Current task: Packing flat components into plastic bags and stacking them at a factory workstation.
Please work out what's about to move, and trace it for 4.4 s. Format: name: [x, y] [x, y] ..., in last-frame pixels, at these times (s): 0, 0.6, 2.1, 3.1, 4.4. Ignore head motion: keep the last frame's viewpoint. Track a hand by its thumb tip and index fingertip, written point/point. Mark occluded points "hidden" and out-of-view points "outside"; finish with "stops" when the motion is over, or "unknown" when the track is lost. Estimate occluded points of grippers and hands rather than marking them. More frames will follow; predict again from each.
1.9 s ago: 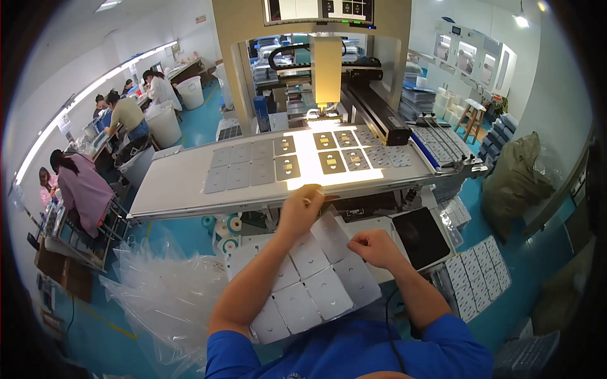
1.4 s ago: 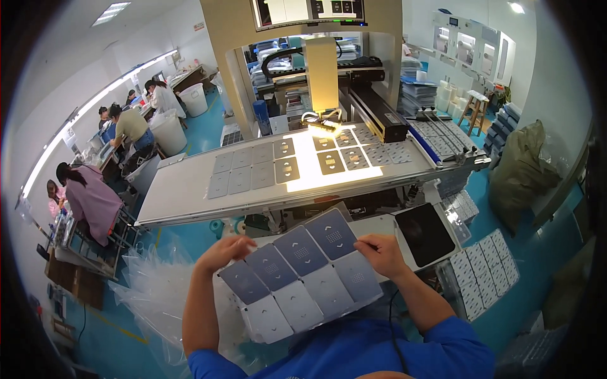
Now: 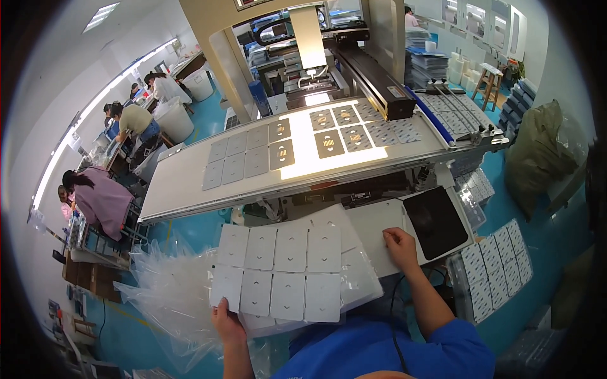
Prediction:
gray eight-panel sheet: [277, 272] [276, 275] [217, 228] [196, 180] [196, 171]
left hand: [225, 299]/[223, 287] [222, 296]/[227, 288] [153, 248]/[158, 239] [159, 198]/[162, 198] [197, 189]/[179, 195]

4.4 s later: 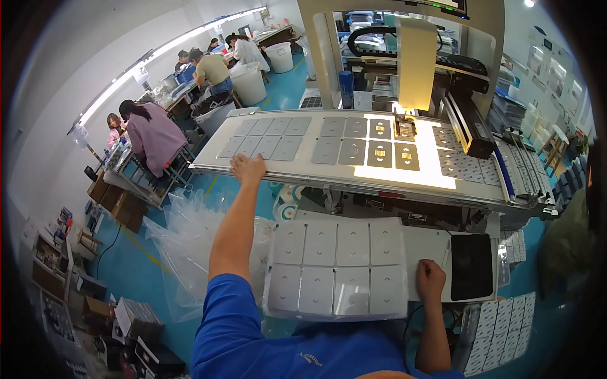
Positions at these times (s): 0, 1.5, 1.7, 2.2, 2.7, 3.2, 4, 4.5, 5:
gray eight-panel sheet: [266, 137] [289, 136] stops
white sheet with blue print: [525, 169] [525, 169] [525, 169] [525, 169] [525, 169] [541, 176] hidden [525, 342] [498, 340]
left hand: [261, 155]/[240, 154] [262, 153]/[243, 153] [267, 173]/[257, 162] [392, 275]/[410, 246] [388, 274]/[402, 252] [388, 275]/[397, 253] [389, 269]/[402, 250] [397, 268]/[411, 252] [391, 270]/[404, 252]
right hand: [424, 265]/[424, 263] [427, 266]/[427, 263] [423, 260]/[422, 258] [552, 241]/[545, 237] [557, 220]/[543, 214] [561, 189]/[559, 194] unknown

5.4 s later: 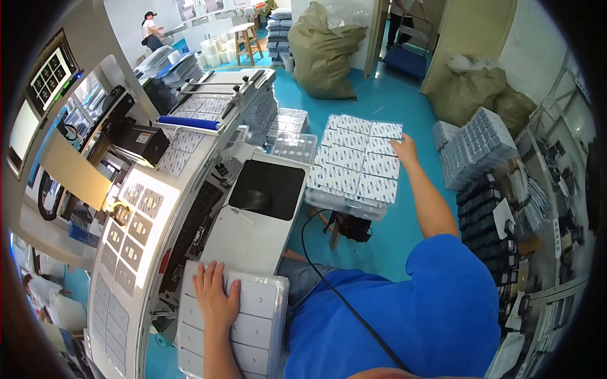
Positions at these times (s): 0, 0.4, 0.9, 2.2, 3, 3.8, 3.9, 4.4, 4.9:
white sheet with blue print: [358, 157] [351, 160] [350, 160] [348, 169] stops
right hand: [393, 141]/[401, 133] [384, 140]/[391, 133] [385, 138]/[395, 131] [285, 144]/[287, 125] [257, 336]/[220, 303] unknown

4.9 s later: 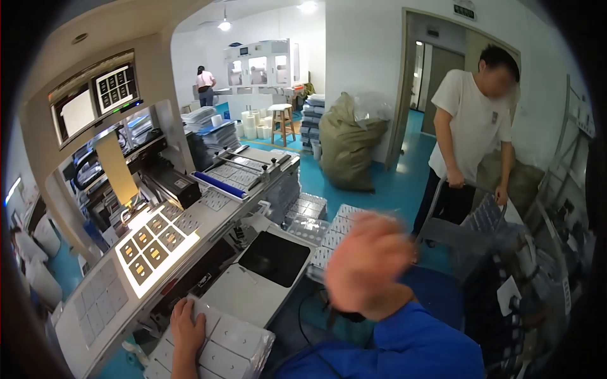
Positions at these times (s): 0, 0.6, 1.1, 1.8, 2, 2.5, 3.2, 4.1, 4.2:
clear plastic film: [214, 343] [214, 343] [214, 343] [206, 343] [204, 343] [205, 342] [205, 343] [201, 351] [202, 351]
left hand: [206, 319]/[195, 304] [212, 316]/[205, 302] [278, 345]/[266, 337] [275, 342]/[267, 338] [276, 340]/[268, 338] [272, 339]/[266, 338] [263, 338]/[259, 337] [261, 336]/[252, 341] [263, 336]/[253, 341]
right hand: [351, 282]/[365, 258] [275, 323]/[272, 321] [285, 331]/[281, 331] [282, 333]/[279, 333] [280, 333]/[278, 335] [278, 332]/[277, 333] [277, 334]/[275, 330] [271, 336]/[279, 338] [270, 336]/[279, 338]

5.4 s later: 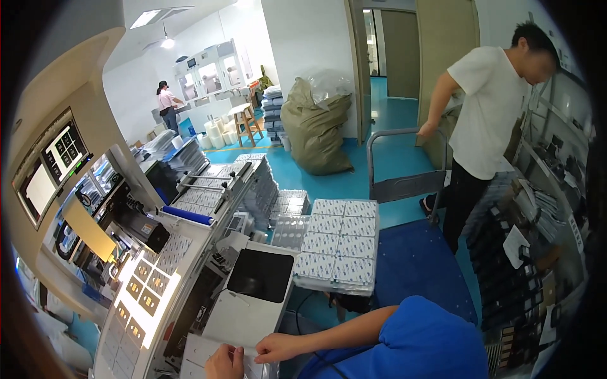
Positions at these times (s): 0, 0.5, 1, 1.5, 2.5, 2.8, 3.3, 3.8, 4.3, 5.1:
clear plastic film: [223, 362] [224, 361] [227, 361] [227, 375] outside outside outside hidden hidden hidden
left hand: [240, 348]/[237, 351] [242, 349]/[238, 357] [238, 351]/[235, 360] [238, 360]/[236, 367] [212, 373]/outside [210, 373]/outside outside unknown
right hand: [259, 360]/[271, 356] [260, 361]/[272, 357] [259, 361]/[273, 357] [257, 364]/[272, 360] [245, 376]/[222, 354] [234, 373]/[210, 343] [236, 376]/[213, 344] [236, 369]/[209, 347] [232, 372]/[205, 350] [209, 332]/[200, 321]

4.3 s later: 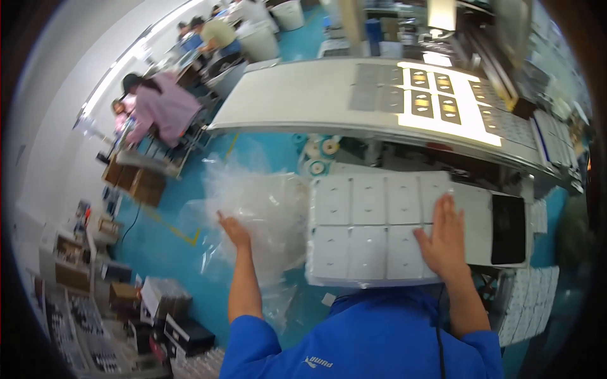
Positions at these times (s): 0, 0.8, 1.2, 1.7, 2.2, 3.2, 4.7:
white sheet with blue print: [555, 139] [555, 139] [555, 139] [555, 139] [572, 156] hidden [530, 308]
left hand: [233, 219]/[223, 212] [356, 213]/[352, 223] [363, 215]/[355, 228] [352, 211]/[343, 224] [356, 212]/[345, 223] [456, 191]/[449, 190] [465, 199]/[457, 196]
right hand: [423, 232]/[444, 199] [478, 209]/[484, 194] [578, 230]/[571, 221] [583, 207]/[573, 194] [586, 183]/[584, 187] unknown

